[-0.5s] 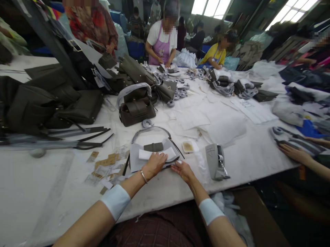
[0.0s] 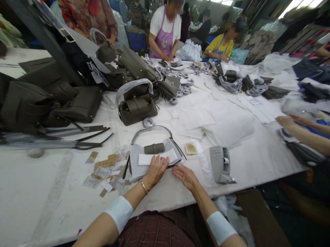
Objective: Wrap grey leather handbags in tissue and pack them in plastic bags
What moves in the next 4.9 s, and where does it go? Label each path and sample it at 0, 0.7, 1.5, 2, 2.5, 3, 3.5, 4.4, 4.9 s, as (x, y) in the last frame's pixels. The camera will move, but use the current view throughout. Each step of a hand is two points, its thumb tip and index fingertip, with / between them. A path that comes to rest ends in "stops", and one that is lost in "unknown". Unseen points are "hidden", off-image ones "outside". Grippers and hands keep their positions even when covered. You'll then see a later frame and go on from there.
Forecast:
grey leather handbag with tissue-covered flap: (154, 156) (152, 157) (149, 159) (149, 158) (149, 158) (149, 158) (147, 155) (144, 150) (144, 147)
flat white foam pad: (155, 159) (153, 161) (150, 162) (149, 162) (149, 162) (149, 162) (147, 158) (143, 152) (141, 149)
clear plastic film strip: hidden hidden hidden hidden hidden (199, 154) (206, 165) (171, 178) (169, 174)
left hand: (164, 165)/(169, 158) (158, 168)/(166, 160) (157, 171)/(161, 164) (157, 172)/(162, 166) (158, 171)/(161, 165) (155, 167)/(161, 162) (154, 164)/(161, 158) (149, 157)/(156, 147) (147, 155)/(153, 143)
right hand: (177, 164)/(177, 165) (174, 162)/(172, 162) (164, 166)/(166, 169) (154, 154)/(154, 150) (162, 145)/(163, 148) (190, 152)/(189, 150) (205, 165)/(204, 165) (174, 179)/(173, 181) (164, 162)/(165, 153)

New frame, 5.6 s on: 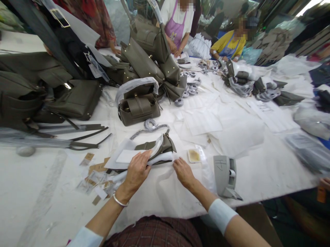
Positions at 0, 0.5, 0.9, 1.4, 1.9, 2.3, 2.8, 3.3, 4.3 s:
grey leather handbag with tissue-covered flap: (142, 153) (142, 153) (142, 153) (148, 157) (152, 161) stops
flat white foam pad: (139, 156) (139, 155) (139, 156) (149, 161) (153, 167) stops
clear plastic film strip: (171, 172) (176, 167) (172, 181) (174, 192) (175, 187) (167, 154) (171, 145) (168, 143) (165, 142)
left hand: (146, 164)/(153, 151) (145, 162)/(152, 150) (146, 162)/(152, 150) (156, 168)/(164, 160) (160, 177)/(167, 170) (159, 177)/(167, 170) (165, 182)/(167, 169) stops
right hand: (176, 166)/(172, 168) (179, 152)/(175, 147) (166, 167)/(168, 159) (182, 180)/(178, 175) (176, 197)/(171, 182) (166, 149)/(165, 149) (171, 141)/(175, 141) (168, 141)/(169, 141) (164, 141)/(165, 141)

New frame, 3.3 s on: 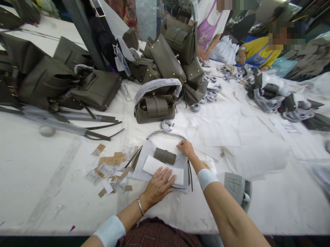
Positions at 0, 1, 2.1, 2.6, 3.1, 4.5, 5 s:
clear plastic film strip: (179, 149) (178, 148) (176, 164) (176, 162) (179, 161) (180, 171) (180, 171)
left hand: (173, 190)/(176, 177) (173, 190)/(176, 178) (172, 166)/(175, 160) (173, 161)/(177, 160) (176, 166)/(178, 154) (172, 181)/(174, 172) (170, 187)/(173, 174)
right hand: (179, 146)/(180, 147) (176, 145)/(176, 146) (176, 167)/(174, 168) (175, 166)/(176, 157) (185, 164)/(178, 157) (177, 179)/(172, 173) (177, 180)/(172, 173)

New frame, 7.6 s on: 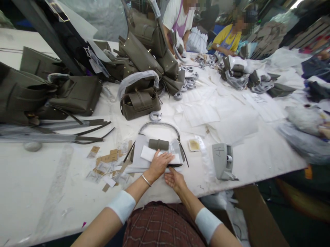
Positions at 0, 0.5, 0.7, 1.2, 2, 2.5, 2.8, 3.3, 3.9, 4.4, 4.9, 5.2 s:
clear plastic film strip: (174, 170) (174, 170) (174, 170) (182, 174) (177, 164) (177, 157) (176, 155) (178, 158) (179, 159) (181, 160) (184, 156) (176, 161)
right hand: (168, 167)/(168, 173) (170, 164)/(172, 165) (170, 165)/(173, 165) (183, 176)/(188, 177) (178, 161)/(178, 167) (181, 156)/(183, 159) (177, 153)/(181, 155) (179, 157)/(183, 158) (179, 158)/(184, 160) (184, 158)/(188, 158) (186, 155)/(189, 157) (178, 164)/(174, 165)

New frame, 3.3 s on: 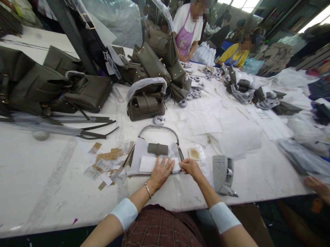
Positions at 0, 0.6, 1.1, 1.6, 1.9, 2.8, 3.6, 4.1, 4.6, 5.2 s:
clear plastic film strip: (177, 164) (178, 166) (181, 166) (184, 163) (175, 167) (176, 180) (177, 179) (172, 185) (172, 177) (173, 167)
left hand: (170, 168)/(174, 161) (170, 168)/(175, 162) (170, 167)/(175, 160) (169, 167)/(174, 160) (170, 167)/(174, 160) (170, 171)/(176, 166) (170, 170)/(177, 165) (171, 170)/(177, 165) (170, 171)/(176, 168) (173, 170)/(170, 171)
right hand: (178, 163)/(182, 165) (179, 164)/(184, 168) (184, 165)/(188, 166) (186, 162)/(189, 164) (177, 170)/(173, 171) (179, 184)/(181, 187) (178, 179)/(182, 184) (168, 191)/(172, 197) unknown

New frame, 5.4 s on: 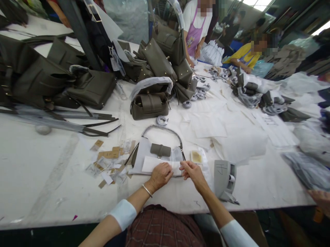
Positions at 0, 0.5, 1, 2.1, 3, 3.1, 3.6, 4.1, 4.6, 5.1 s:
small piece of clear tape: hidden hidden hidden hidden (228, 191) (216, 181) (167, 159) (169, 154) (173, 158) (173, 160)
right hand: (179, 164)/(179, 165) (174, 163)/(174, 166) (173, 162)/(173, 162) (235, 188)/(233, 191) (227, 194)/(226, 196) (216, 184)/(213, 184) (172, 163)/(170, 163) (169, 156)/(167, 153) (179, 160)/(176, 153) (175, 159)/(174, 156)

